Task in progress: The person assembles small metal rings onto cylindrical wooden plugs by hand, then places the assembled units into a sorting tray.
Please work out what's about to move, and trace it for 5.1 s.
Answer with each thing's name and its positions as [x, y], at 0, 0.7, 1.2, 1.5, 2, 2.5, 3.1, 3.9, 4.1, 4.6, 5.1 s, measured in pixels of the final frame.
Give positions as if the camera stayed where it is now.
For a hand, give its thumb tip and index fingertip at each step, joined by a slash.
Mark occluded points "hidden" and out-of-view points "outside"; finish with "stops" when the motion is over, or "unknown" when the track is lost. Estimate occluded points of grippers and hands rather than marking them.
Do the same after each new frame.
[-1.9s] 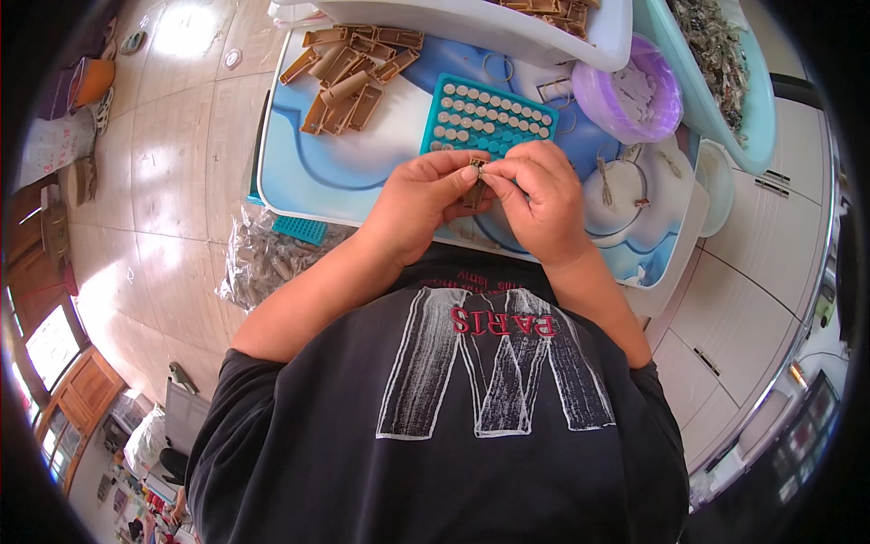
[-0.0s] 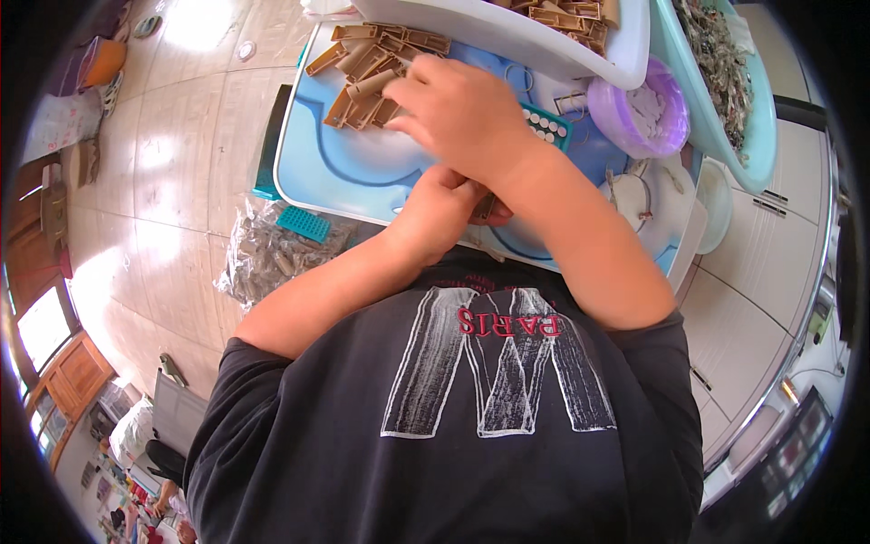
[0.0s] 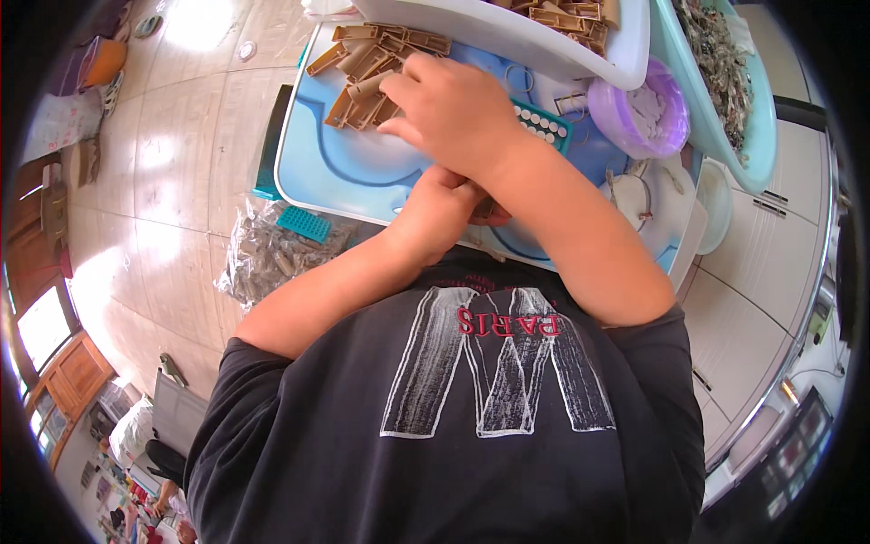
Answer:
brown cork-shaped shell base: [483, 208] [497, 198] [516, 195] [515, 196] [522, 200] [536, 202] [531, 177] [499, 194] [510, 202] [509, 199] [521, 202]
brown cork-shaped shell cover: [383, 112] [512, 164] [528, 193] [525, 195] [524, 195] [537, 201] [531, 176] [497, 194] [508, 202] [507, 199] [519, 202]
bundled LED wire string: [485, 249] [508, 248] [517, 249] [515, 248] [517, 245] hidden hidden [512, 250] [512, 257] [511, 253] [521, 257]
left hand: [493, 177]/[506, 175] [496, 154]/[515, 166] [512, 156]/[536, 173] [506, 152]/[535, 171] [530, 176]/[538, 173] [539, 217]/[545, 146] [527, 167]/[532, 140] [498, 165]/[517, 161] [515, 174]/[528, 166] [509, 167]/[527, 165] [517, 174]/[538, 176]
right hand: [399, 119]/[405, 94] [511, 195]/[526, 146] [528, 225]/[556, 163] [524, 227]/[552, 160] [527, 228]/[546, 166] [548, 202]/[543, 183] [523, 206]/[545, 209] [602, 198]/[604, 188] [662, 140]/[665, 134] [644, 87]/[645, 81] [682, 110]/[678, 104]

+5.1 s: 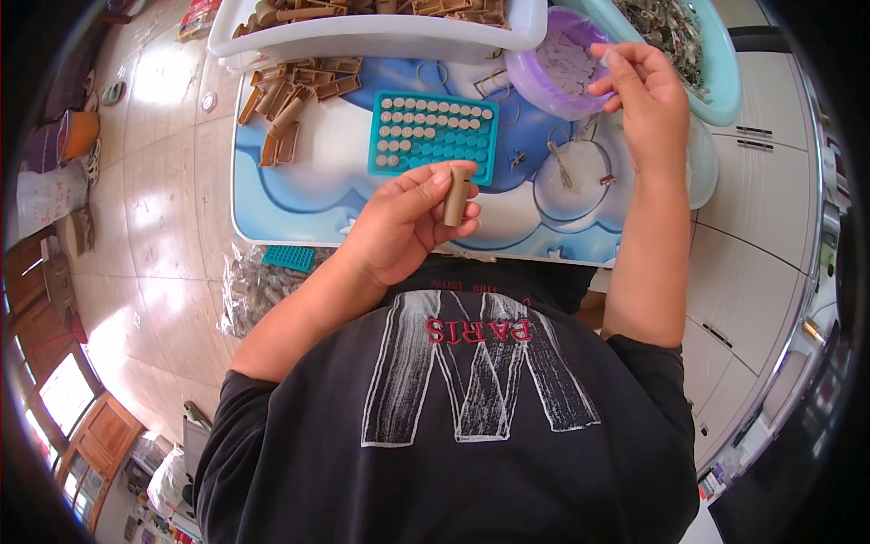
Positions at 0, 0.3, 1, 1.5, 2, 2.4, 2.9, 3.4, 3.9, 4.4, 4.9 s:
brown cork-shaped shell base: [454, 197] [455, 197] [458, 200] [459, 203] [460, 205] [462, 208] [469, 230] [702, 221] hidden hidden hidden
brown cork-shaped shell cover: [455, 197] [456, 197] [459, 200] [460, 203] [461, 205] [463, 207] [471, 228] [702, 221] hidden hidden hidden
brown plastic half shell: [337, 87] [337, 87] [337, 87] [337, 87] [337, 87] [337, 87] [337, 87] [333, 86] [403, 200] [449, 234] [446, 202]
bundled LED wire string: [466, 252] [456, 249] [455, 249] [454, 251] [455, 256] [454, 258] [449, 275] hidden hidden hidden hidden
bundled LED wire string: [561, 166] [561, 166] [561, 166] [561, 166] [561, 166] [561, 166] [561, 166] [561, 166] [561, 166] [528, 173] [524, 277]
small white plastic tab: [602, 57] [513, 141] [474, 186] [476, 187] [473, 188] [475, 192] hidden hidden hidden hidden hidden
left hand: [440, 170]/[470, 167] [439, 169]/[467, 168] [448, 171]/[473, 175] [449, 176]/[475, 177] [449, 175]/[476, 177] [453, 178]/[476, 180] [471, 187]/[486, 186] [325, 93]/[328, 73] [388, 185]/[403, 177] [478, 193]/[500, 208] [490, 183]/[487, 176]
right hand: [608, 54]/[604, 49] [527, 142]/[528, 139] [487, 191]/[493, 183] [488, 198]/[496, 183] [487, 196]/[493, 187] [487, 199]/[490, 189] [486, 217]/[482, 193] [712, 233]/[701, 226] [641, 196]/[648, 186] [536, 198]/[543, 192] [504, 227]/[493, 237]

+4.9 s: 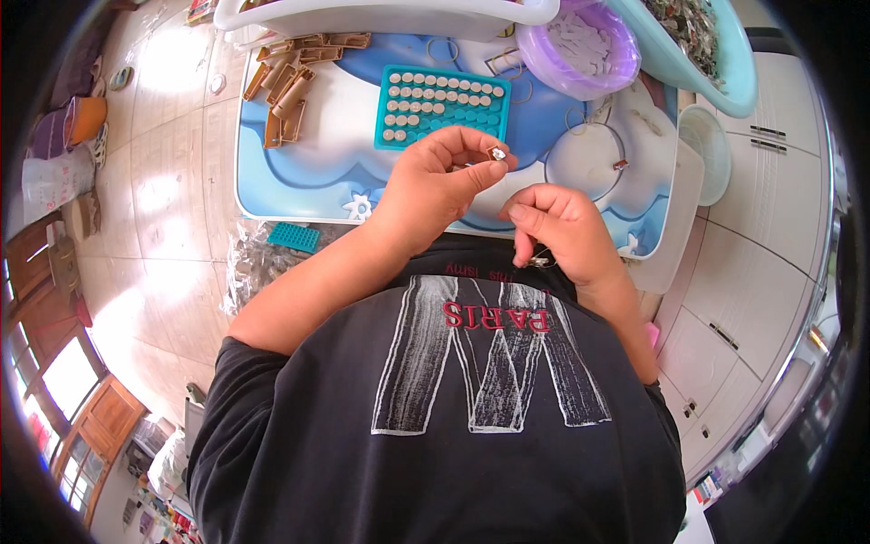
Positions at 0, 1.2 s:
bundled LED wire string: [536, 258] [500, 167]
left hand: [503, 159]/[500, 153] [498, 168]/[491, 170]
right hand: [516, 207]/[504, 217] [519, 167]/[525, 161]

